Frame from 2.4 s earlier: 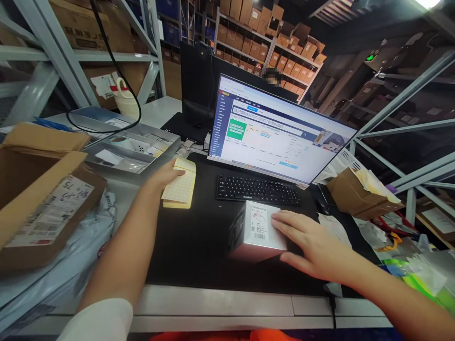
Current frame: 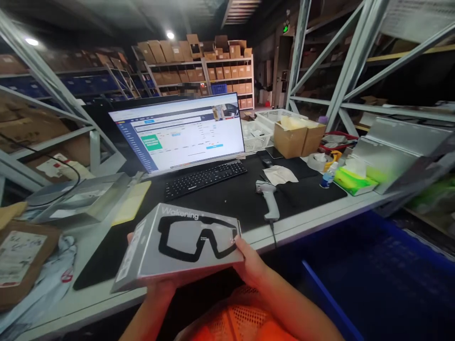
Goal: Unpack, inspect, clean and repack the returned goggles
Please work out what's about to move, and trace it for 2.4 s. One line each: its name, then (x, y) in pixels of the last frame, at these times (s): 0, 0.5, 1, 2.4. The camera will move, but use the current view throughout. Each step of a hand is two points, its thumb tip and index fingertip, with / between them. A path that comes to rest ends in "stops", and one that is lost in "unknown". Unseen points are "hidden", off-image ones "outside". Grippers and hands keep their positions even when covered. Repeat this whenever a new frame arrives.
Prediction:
silver goggles box: (181, 244) (203, 284) hidden (189, 206)
grey barcode scanner: (269, 198) (269, 198) (269, 197) (261, 213)
right hand: (235, 235)/(218, 234) (251, 269)/(233, 274) (259, 203)/(265, 199) (263, 163)/(266, 163)

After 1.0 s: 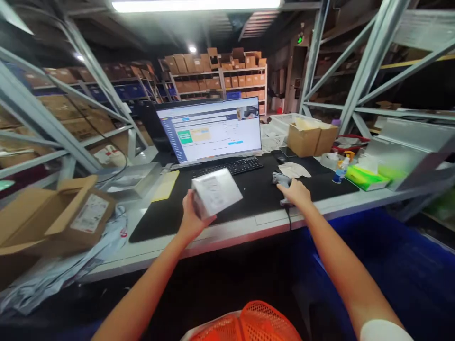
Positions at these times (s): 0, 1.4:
grey barcode scanner: (284, 186) (275, 202)
right hand: (276, 186)/(281, 184) (278, 158)/(281, 158)

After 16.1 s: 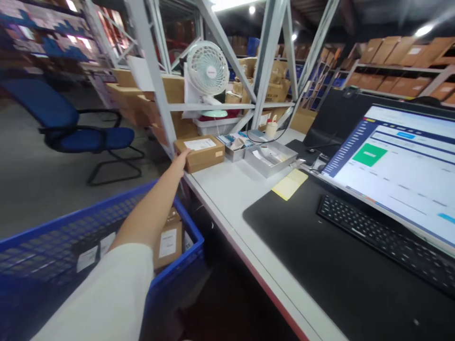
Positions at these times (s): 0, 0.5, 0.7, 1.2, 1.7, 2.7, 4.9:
sealed brown cardboard parcel: hidden hidden hidden (382, 234) (363, 218) outside (389, 258)

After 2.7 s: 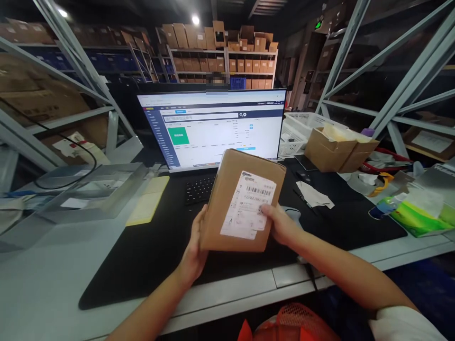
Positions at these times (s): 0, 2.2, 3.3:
grey barcode scanner: (293, 217) (308, 241) (304, 226)
sealed brown cardboard parcel: (242, 202) (214, 212) (234, 215)
left hand: (189, 243)/(202, 213) (205, 225)/(184, 203) (206, 232)/(211, 214)
right hand: (259, 208)/(253, 193) (296, 244)/(298, 244) (257, 245)/(260, 220)

